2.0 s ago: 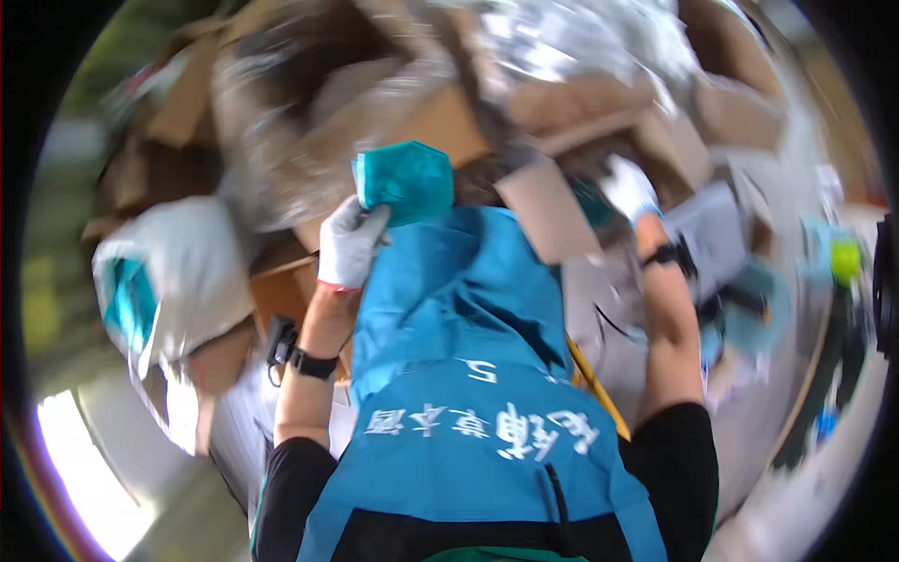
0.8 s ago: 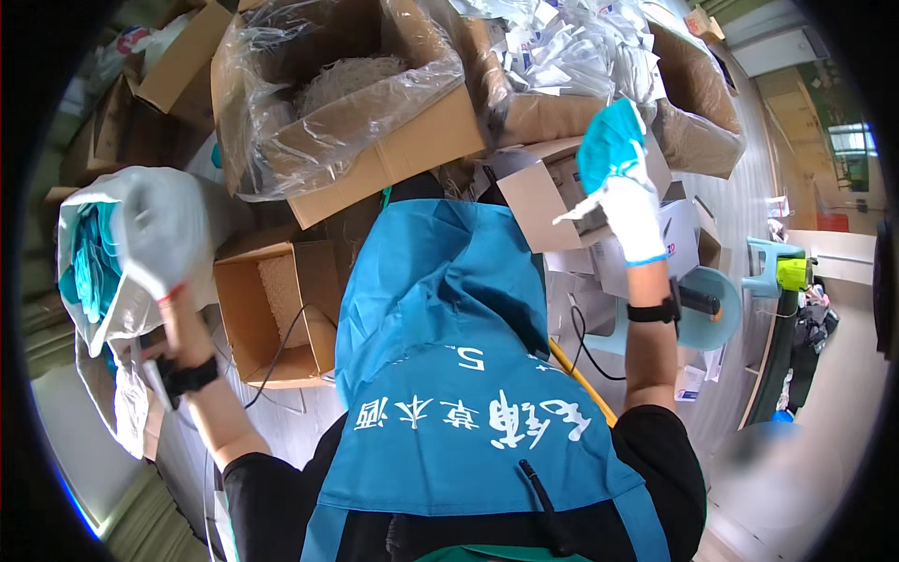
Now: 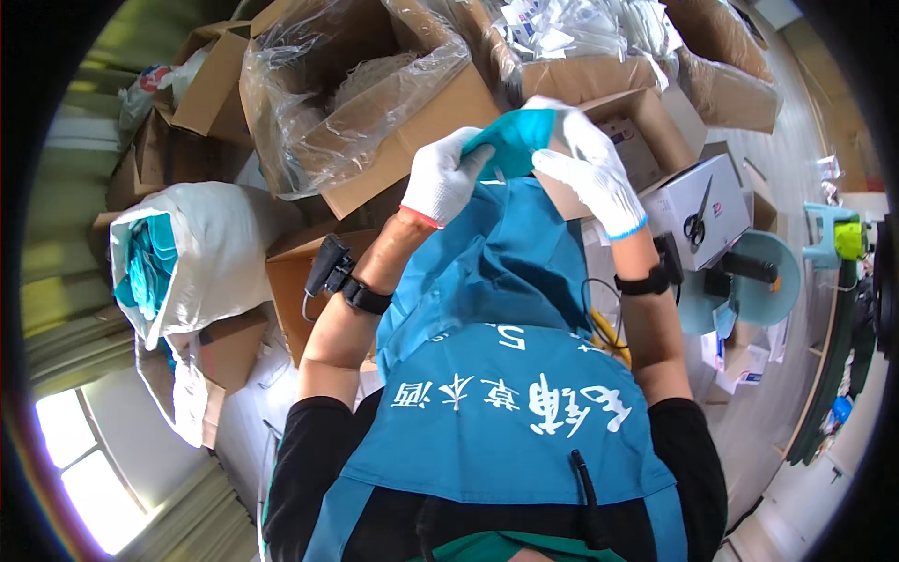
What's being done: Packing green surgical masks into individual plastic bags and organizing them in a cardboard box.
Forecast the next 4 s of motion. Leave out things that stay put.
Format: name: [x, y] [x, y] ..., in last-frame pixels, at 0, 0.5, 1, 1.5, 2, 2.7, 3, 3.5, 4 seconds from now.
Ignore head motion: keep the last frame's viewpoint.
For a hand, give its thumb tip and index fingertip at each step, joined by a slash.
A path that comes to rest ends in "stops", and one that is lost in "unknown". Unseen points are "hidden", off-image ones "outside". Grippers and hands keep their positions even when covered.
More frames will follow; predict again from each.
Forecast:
teal folded mask: [514, 140] [463, 107] [463, 137] [474, 167] [494, 188] [438, 160] [437, 157] [223, 248] [137, 254]
white elastic mask straps: hidden hidden hidden [545, 87] [494, 264] [446, 228] [500, 220] [662, 141] [619, 172]
left hand: [489, 148]/[489, 138] [442, 111]/[448, 105] [480, 145]/[479, 135] [472, 180]/[472, 193] [478, 172]/[484, 196] [417, 155]/[418, 158] [452, 152]/[450, 154] [198, 270]/[199, 266] [131, 234]/[115, 245]
right hand: [546, 158]/[545, 115] [485, 163]/[474, 163] [512, 113]/[497, 109] [532, 88]/[532, 82] [492, 182]/[469, 164] [439, 193]/[445, 216] [487, 139]/[500, 161] [696, 111]/[683, 118] [660, 131]/[650, 137]

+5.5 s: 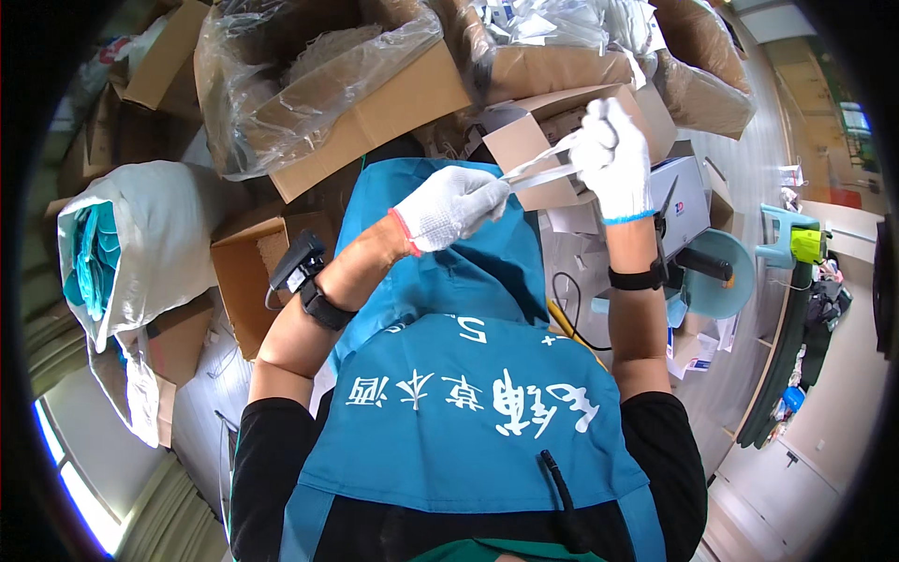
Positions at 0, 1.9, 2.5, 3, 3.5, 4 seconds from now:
white elastic mask straps: [541, 166] hidden [431, 164] [411, 159] hidden hidden
left hand: [507, 188]/[494, 218] [383, 313]/[372, 329] [326, 240]/[311, 217] [390, 165]/[396, 165] [297, 49]/[295, 17] [338, 125]/[314, 54]
right hand: [614, 103]/[601, 112] [670, 244]/[671, 263] [447, 170]/[429, 186] [466, 217]/[452, 200] [596, 211]/[586, 208] [571, 142]/[586, 134]

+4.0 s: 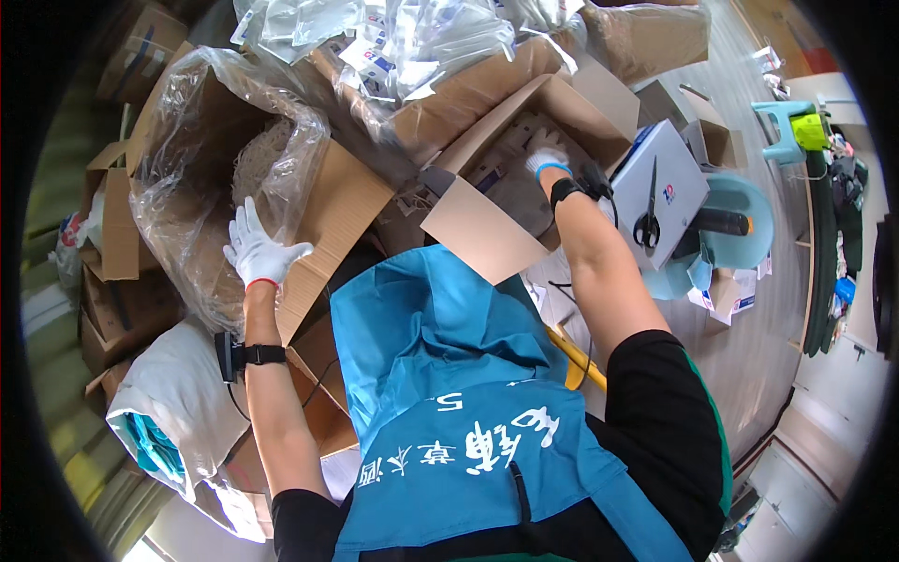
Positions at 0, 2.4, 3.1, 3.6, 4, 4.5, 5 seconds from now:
stack of white mask packets: [534, 152] [556, 101] [444, 264] [465, 320] [464, 324] [471, 332] [472, 330]
left hand: [300, 252]/[246, 202] [346, 263]/[366, 253] [343, 293]/[335, 277] [453, 334]/[436, 319] [456, 334]/[435, 318] [456, 337]/[448, 315] [439, 349]/[440, 336]
right hand: [527, 148]/[540, 132] [544, 174]/[537, 142] [492, 248]/[505, 241] [490, 324]/[498, 289] [489, 338]/[498, 321] [488, 335]/[493, 320] [504, 312]/[497, 308]

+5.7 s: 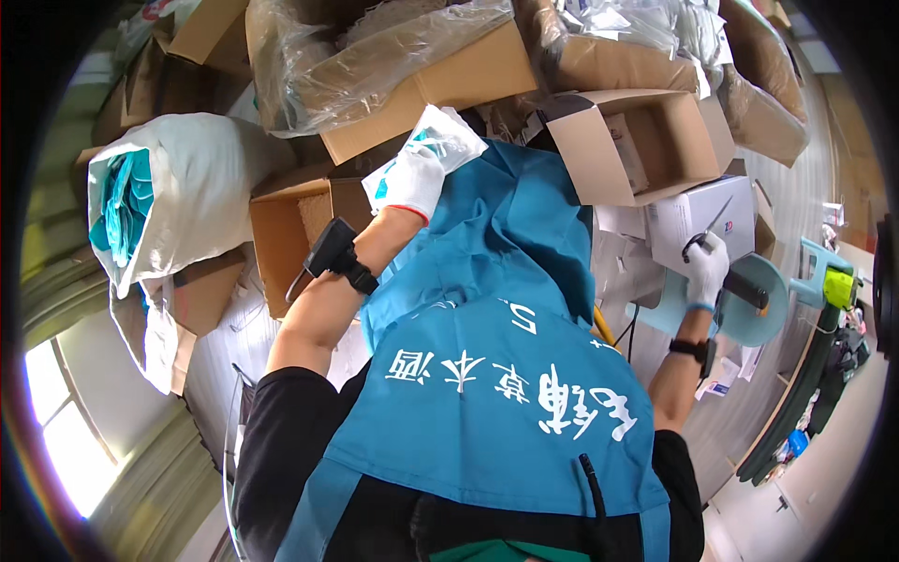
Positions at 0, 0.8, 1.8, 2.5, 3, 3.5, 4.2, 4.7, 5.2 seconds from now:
stack of white mask packets: [427, 157] [440, 158] [511, 203] [547, 233] [590, 208] [634, 153] [705, 127] [774, 157] [725, 161]
black-handled scissors: [705, 233] [490, 200] [719, 228] stops
left hand: [421, 165]/[416, 155] [447, 169]/[441, 157] [509, 212]/[521, 194] [580, 165]/[562, 169] [606, 155]/[594, 174] [615, 105]/[627, 122] [555, 149]/[555, 158] [581, 153]/[579, 162] [647, 139]/[636, 128]
right hand: [692, 242]/[699, 231] [480, 209]/[488, 211] [710, 234]/[714, 230] [581, 123]/[571, 133] [677, 128]/[663, 130] [659, 211]/[677, 185] [722, 173]/[723, 178] [775, 211]/[768, 206] [699, 215]/[698, 212]

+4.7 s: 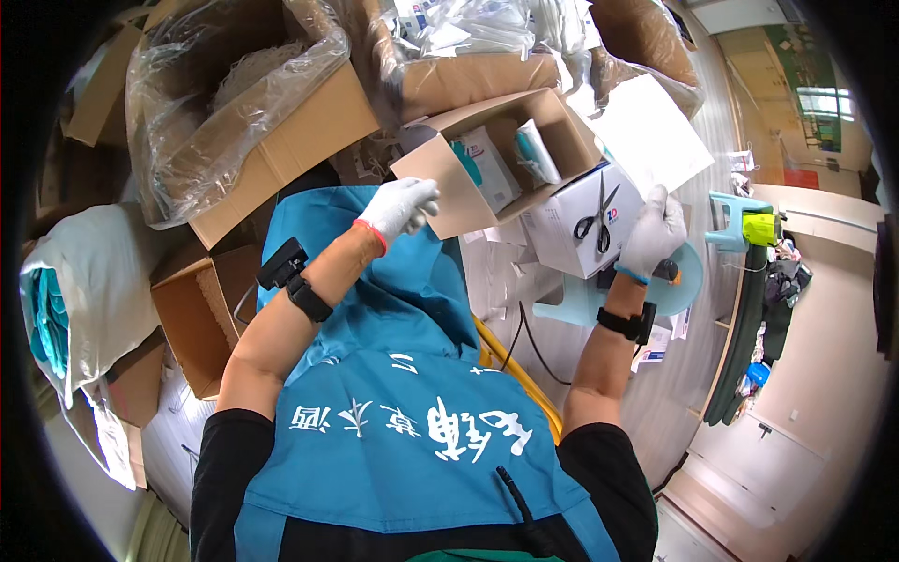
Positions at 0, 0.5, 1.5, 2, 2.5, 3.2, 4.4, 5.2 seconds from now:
stack of white mask packets: [652, 135] [594, 153] [604, 132] [320, 127] [362, 157] [404, 184] [546, 108] [456, 19]
bunch of teal masks with white straps: [468, 164] [468, 164] [468, 164] [468, 164] [553, 118] [489, 154] stops
single white mask packet: [537, 152] [526, 166] hidden hidden [553, 165] [551, 184] [524, 126] hidden
left hand: [429, 186]/[432, 195] [494, 156]/[489, 143] [547, 185]/[535, 174] [311, 132]/[303, 124] [352, 165]/[346, 155] [395, 182]/[392, 171] [427, 187]/[403, 139] [392, 14]/[419, 20]
right hand: [660, 191]/[652, 186] [573, 216]/[571, 213] [623, 205]/[613, 192] [496, 183]/[492, 164] [572, 147]/[572, 160] [581, 186]/[586, 196] [566, 140]/[571, 118] [501, 35]/[500, 29]

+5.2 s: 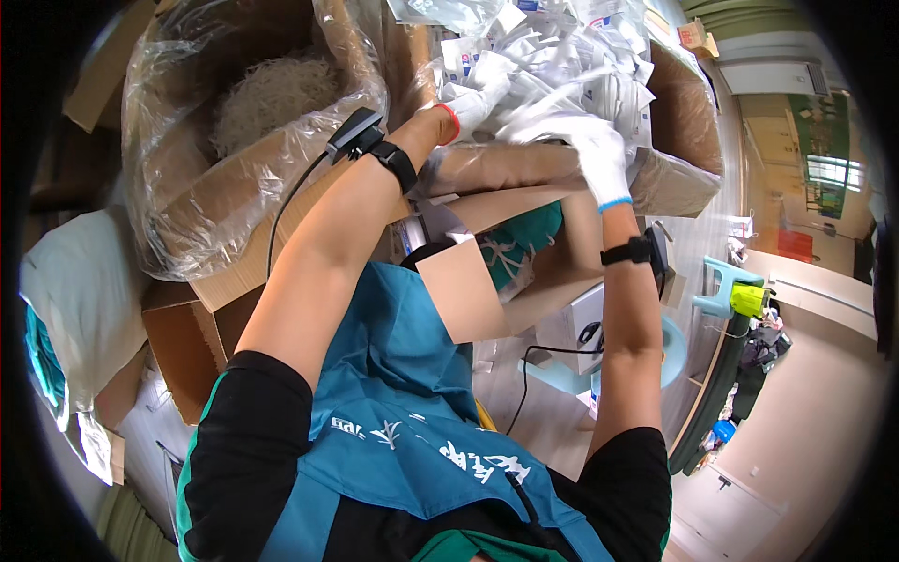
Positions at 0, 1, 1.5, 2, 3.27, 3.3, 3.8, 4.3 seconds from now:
stack of white mask packets: [541, 110] [566, 140] [566, 140] [566, 140] [566, 140] [566, 140] [566, 140] hidden
bunch of teal masks with white straps: [520, 239] [563, 239] [604, 336] [604, 336] [604, 336] [604, 336] [604, 336] hidden
stack of white mask packets: hidden hidden [502, 274] [497, 255] [547, 250] [541, 244] [538, 241] [600, 305]
left hand: [473, 72]/[496, 83] [495, 133]/[491, 122] [495, 156]/[493, 135] [443, 227]/[441, 217] [551, 254]/[561, 246] [550, 247]/[560, 239] [568, 218]/[579, 206] [445, 180]/[450, 180]
right hand: [575, 131]/[574, 122] [516, 255]/[519, 251] [513, 240]/[519, 232] [499, 235]/[525, 222] [559, 264]/[574, 241] [561, 265]/[571, 244] [615, 288]/[636, 265] [614, 309]/[625, 291]

